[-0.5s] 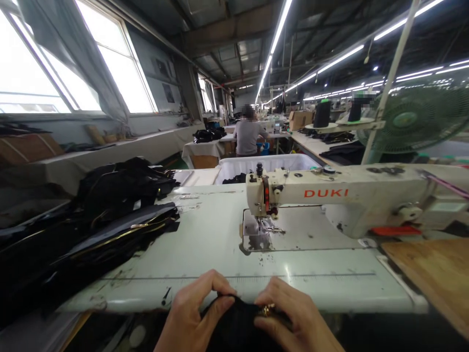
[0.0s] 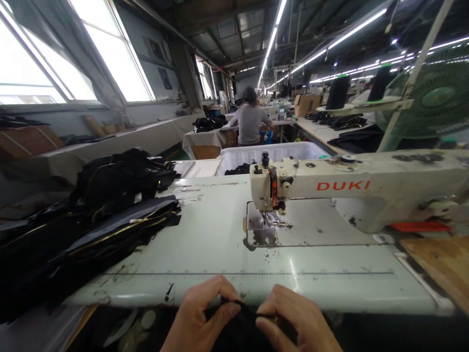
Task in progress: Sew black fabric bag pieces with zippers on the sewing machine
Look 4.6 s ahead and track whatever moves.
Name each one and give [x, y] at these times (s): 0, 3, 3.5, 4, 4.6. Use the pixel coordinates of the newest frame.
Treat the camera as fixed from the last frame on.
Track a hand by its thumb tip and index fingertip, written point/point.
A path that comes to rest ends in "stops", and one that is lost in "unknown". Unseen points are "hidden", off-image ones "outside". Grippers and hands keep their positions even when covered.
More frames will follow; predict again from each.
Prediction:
black fabric bag piece with gold zipper: [243, 330] hidden hidden [249, 289] [258, 286]

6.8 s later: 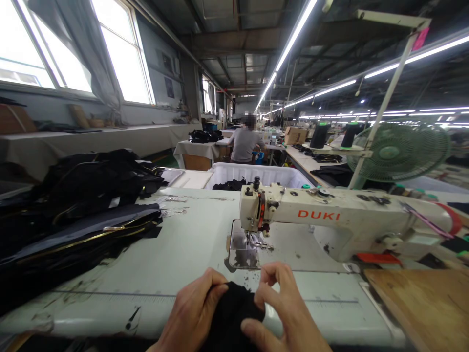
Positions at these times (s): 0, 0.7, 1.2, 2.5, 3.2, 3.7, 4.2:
black fabric bag piece with gold zipper: [231, 321] [233, 328] [166, 318] [196, 268] [204, 241] [205, 242] [210, 237]
left hand: [226, 283]/[226, 297] [226, 293]/[227, 307] [206, 261]/[200, 273] [249, 275]/[253, 254] [242, 261]/[252, 247] [244, 262]/[250, 247] [243, 252]/[246, 249]
right hand: [244, 325]/[258, 315] [249, 316]/[245, 313] [206, 297]/[203, 290] [250, 262]/[243, 256] [254, 252]/[245, 244] [260, 255]/[245, 244] [258, 253]/[256, 248]

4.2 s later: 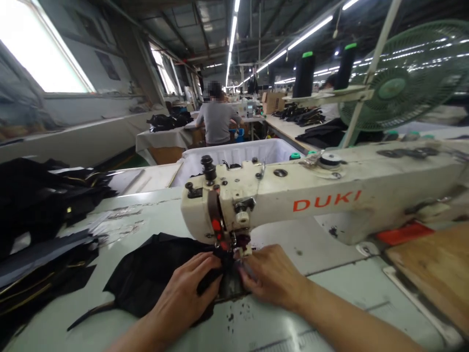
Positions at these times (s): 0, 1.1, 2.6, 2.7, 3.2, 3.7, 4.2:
black fabric bag piece with gold zipper: [158, 275] [165, 266] [161, 264] [161, 264] [161, 262] [163, 262] [170, 259]
left hand: [219, 276]/[225, 270] [226, 281]/[232, 285] [227, 274]/[229, 267] [225, 268]/[230, 265] [225, 269]/[233, 268] [222, 285]/[235, 277] [226, 277]/[233, 276]
right hand: [244, 268]/[239, 262] [241, 284]/[233, 284] [233, 264]/[229, 268] [233, 261]/[230, 264] [229, 282]/[226, 282] [242, 267]/[243, 271] [252, 269]/[232, 266]

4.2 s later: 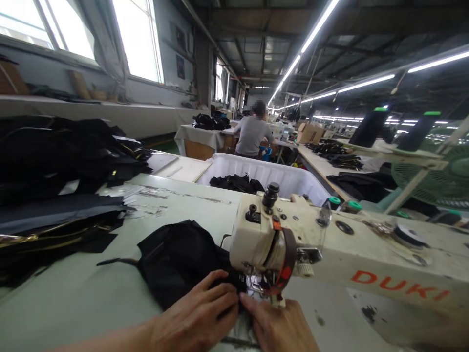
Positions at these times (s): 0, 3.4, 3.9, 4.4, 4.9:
black fabric bag piece with gold zipper: [185, 262] hidden hidden outside hidden

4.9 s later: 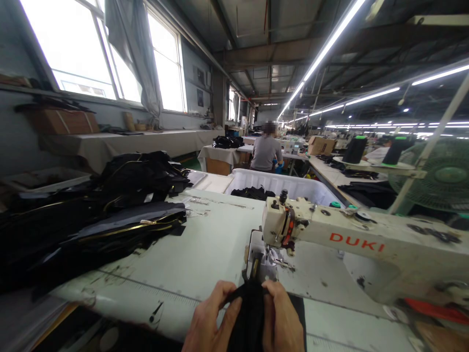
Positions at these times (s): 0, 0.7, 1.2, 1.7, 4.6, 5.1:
black fabric bag piece with gold zipper: [249, 318] [250, 318] [237, 335] [239, 345] hidden [243, 342]
left hand: [239, 297]/[243, 302] [230, 305]/[230, 298] [225, 307]/[228, 297] [241, 310]/[243, 310] unknown
right hand: [265, 300]/[256, 293] [278, 300]/[274, 289] [251, 313]/[249, 318] [251, 323]/[253, 327] unknown

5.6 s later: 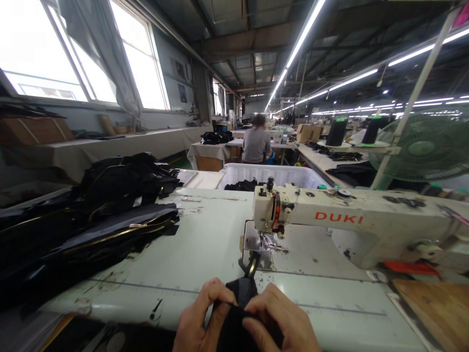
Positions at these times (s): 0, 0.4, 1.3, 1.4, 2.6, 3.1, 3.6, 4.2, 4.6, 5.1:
black fabric bag piece with gold zipper: [236, 326] [192, 313] [230, 279] [225, 275] [216, 255] [217, 255] [224, 249] [231, 235] stops
left hand: [229, 299]/[231, 311] [227, 260]/[220, 269] [259, 250]/[261, 251] [259, 257]/[261, 260] [259, 257]/[264, 251] [255, 264]/[258, 256] [257, 253]/[255, 251] [260, 247]/[255, 249] [260, 244]/[255, 253] [257, 252]/[257, 251]
right hand: [248, 313]/[246, 314] [224, 285]/[223, 293] [266, 267]/[262, 253] [265, 266]/[259, 256] [268, 258]/[259, 247] [268, 279]/[265, 274] [240, 288]/[241, 296] [222, 286]/[232, 262] [265, 256]/[262, 244] [262, 249]/[257, 248]

